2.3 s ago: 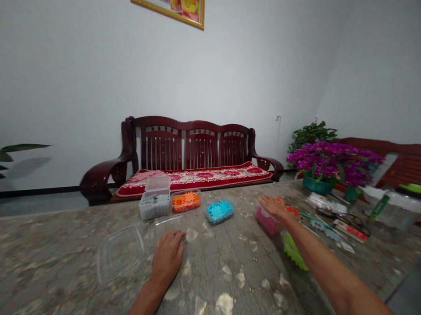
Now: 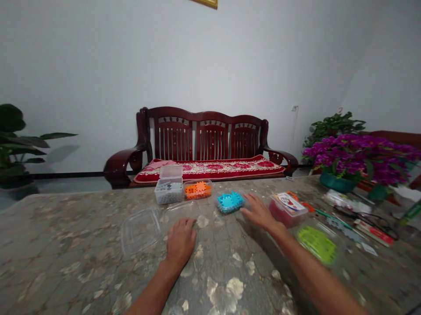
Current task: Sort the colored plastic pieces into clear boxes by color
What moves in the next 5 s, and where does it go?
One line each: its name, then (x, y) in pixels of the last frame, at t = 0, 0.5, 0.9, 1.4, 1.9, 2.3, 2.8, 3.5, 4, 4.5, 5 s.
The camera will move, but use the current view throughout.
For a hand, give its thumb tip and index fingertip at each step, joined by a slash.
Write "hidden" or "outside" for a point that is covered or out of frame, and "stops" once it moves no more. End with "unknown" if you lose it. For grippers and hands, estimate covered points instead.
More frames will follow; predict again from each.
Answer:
clear box of blue pieces: (230, 203) (229, 212) (223, 223) (221, 225) (224, 224) (228, 223) (228, 223) (225, 222) stops
clear plastic lid: (180, 218) (180, 218) (180, 218) (180, 218) (179, 218) (207, 208) (228, 217) stops
left hand: (190, 230)/(196, 222) (186, 233)/(195, 226) (217, 235)/(221, 219) (195, 229)/(202, 217) (180, 224)/(186, 226) (209, 217)/(210, 215) (229, 231)/(231, 228) (220, 221)/(218, 210) (221, 221)/(219, 209) (223, 225)/(220, 211) (222, 224)/(222, 209)
right hand: (244, 208)/(244, 194) (243, 206)/(238, 197) (231, 222)/(226, 209) (232, 227)/(226, 213) (242, 221)/(235, 214) (246, 218)/(240, 210) (247, 214)/(244, 202) (234, 215)/(230, 203) (232, 214)/(230, 202) stops

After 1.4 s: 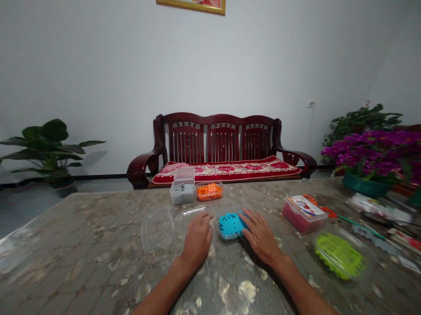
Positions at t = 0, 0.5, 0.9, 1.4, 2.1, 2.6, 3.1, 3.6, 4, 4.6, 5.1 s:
clear plastic lid: (193, 220) (191, 218) (218, 208) (238, 218) (237, 218) (236, 219) (236, 219) (236, 219) (238, 219) (236, 216) (233, 218)
left hand: (207, 228)/(214, 218) (193, 224)/(198, 225) (220, 218)/(221, 216) (241, 232)/(242, 229) (231, 222)/(229, 211) (232, 222)/(230, 210) (234, 226)/(231, 212) (233, 225)/(233, 211) (232, 223)/(231, 210) (219, 220)/(217, 206) (217, 218)/(219, 205)
right hand: (243, 228)/(238, 215) (254, 223)/(246, 215) (258, 220)/(252, 212) (259, 216)/(255, 204) (245, 217)/(241, 204) (243, 215)/(241, 203) (241, 217)/(240, 206) (241, 218)/(241, 206) (244, 214)/(241, 204) (249, 210)/(245, 203) (245, 210)/(237, 202)

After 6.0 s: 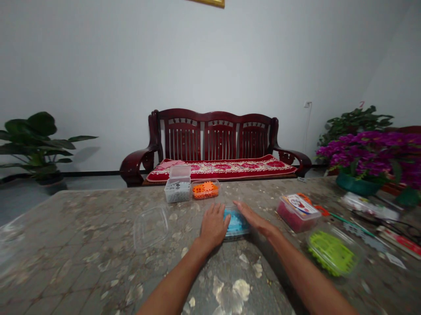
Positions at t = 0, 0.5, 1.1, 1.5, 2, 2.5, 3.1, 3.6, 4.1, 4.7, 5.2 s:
clear box of blue pieces: (234, 224) (233, 224) (267, 216) (253, 209) (263, 200) stops
clear plastic lid: (233, 219) (233, 219) (268, 212) (253, 205) (264, 195) stops
clear box of orange pieces: (205, 190) (205, 190) (205, 190) (205, 190) (205, 189) (213, 209) (210, 210) (212, 213) (206, 214) stops
clear plastic lid: (151, 228) (151, 228) (151, 228) (151, 228) (151, 228) (151, 228) (151, 228) (151, 228) (149, 226) (175, 228) (204, 215)
left hand: (228, 216)/(224, 206) (213, 221)/(213, 214) (214, 217)/(218, 209) (202, 209)/(206, 199) (201, 200)/(206, 193) (213, 218)/(216, 216) (214, 227)/(215, 211) (187, 227)/(191, 211) (158, 239)/(166, 237) (190, 228)/(195, 220) (214, 217)/(222, 210)

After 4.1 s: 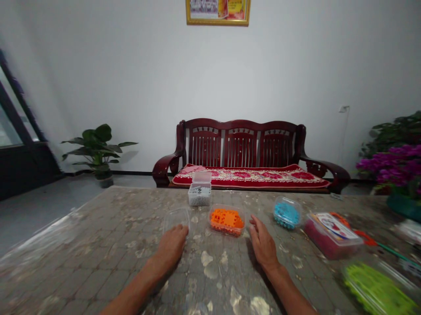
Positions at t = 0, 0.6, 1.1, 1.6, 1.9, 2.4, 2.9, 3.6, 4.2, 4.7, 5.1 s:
clear box of orange pieces: (227, 221) (227, 221) (227, 221) (229, 221) (229, 219) (228, 219) (229, 219) (233, 212) (250, 198) stops
clear plastic lid: (176, 224) (198, 230) (224, 222) (229, 216) (229, 214) (229, 215) (229, 214) (234, 208) (251, 193) stops
hinged clear box of gray pieces: (199, 195) (199, 195) (199, 195) (199, 195) (199, 195) (199, 195) (199, 195) (199, 195) (200, 192) (207, 204) (218, 229)
left hand: (182, 238)/(188, 237) (211, 233)/(216, 226) (234, 225)/(242, 219) (222, 215)/(223, 205) (225, 214)/(225, 204) (226, 215)/(225, 206) (225, 214)/(226, 207) (228, 221)/(225, 208) (203, 201)/(204, 193) (208, 210)/(210, 211) (213, 238)/(213, 216)
right hand: (252, 227)/(248, 217) (239, 230)/(234, 219) (244, 221)/(248, 210) (242, 218)/(242, 204) (240, 217)/(235, 204) (233, 215)/(233, 207) (232, 212)/(232, 206) (263, 228)/(260, 222) (262, 229)/(257, 224) (260, 230)/(256, 225) (250, 213)/(243, 213)

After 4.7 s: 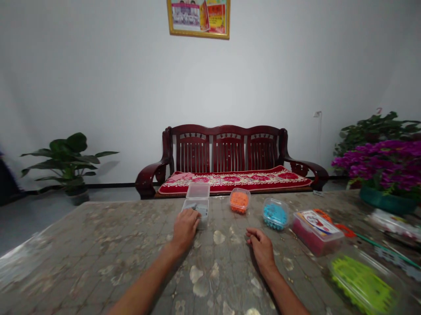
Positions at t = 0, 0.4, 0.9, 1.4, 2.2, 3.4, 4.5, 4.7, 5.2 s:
hinged clear box of gray pieces: (195, 214) (207, 239) (205, 239) (206, 237) (209, 236) (211, 205) stops
left hand: (197, 219)/(199, 220) (203, 250)/(202, 226) (197, 251)/(189, 221) (204, 246)/(207, 220) (202, 246)/(209, 220) (206, 211)/(212, 197) (216, 254)/(214, 241) (216, 254)/(214, 242) (207, 246)/(209, 235)
right hand: (251, 235)/(246, 230) (240, 219)/(233, 219) (219, 214)/(214, 215) (208, 240)/(207, 220) (207, 244)/(207, 219) (238, 246)/(229, 244) (238, 245)/(229, 244) (237, 246)/(229, 245) (234, 243)/(224, 233)

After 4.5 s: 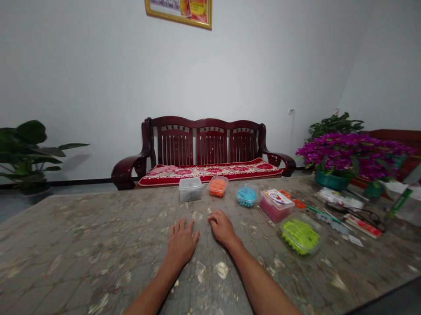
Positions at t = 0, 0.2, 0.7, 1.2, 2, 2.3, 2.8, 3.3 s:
hinged clear box of gray pieces: (190, 190) (190, 190) (190, 190) (189, 190) (190, 194) (189, 213) (194, 214) (195, 214)
left hand: (194, 231)/(192, 220) (193, 231)/(193, 221) (186, 225)/(188, 216) (177, 222)/(175, 211) (176, 219)/(174, 210) (175, 215)/(176, 205) (187, 212)/(193, 205) (187, 210)/(193, 206)
right hand: (213, 222)/(206, 221) (213, 222)/(206, 222) (210, 220)/(202, 213) (194, 198)/(185, 181) (191, 197)/(186, 190) (195, 218)/(185, 208) (200, 225)/(205, 218) (195, 220)/(199, 220)

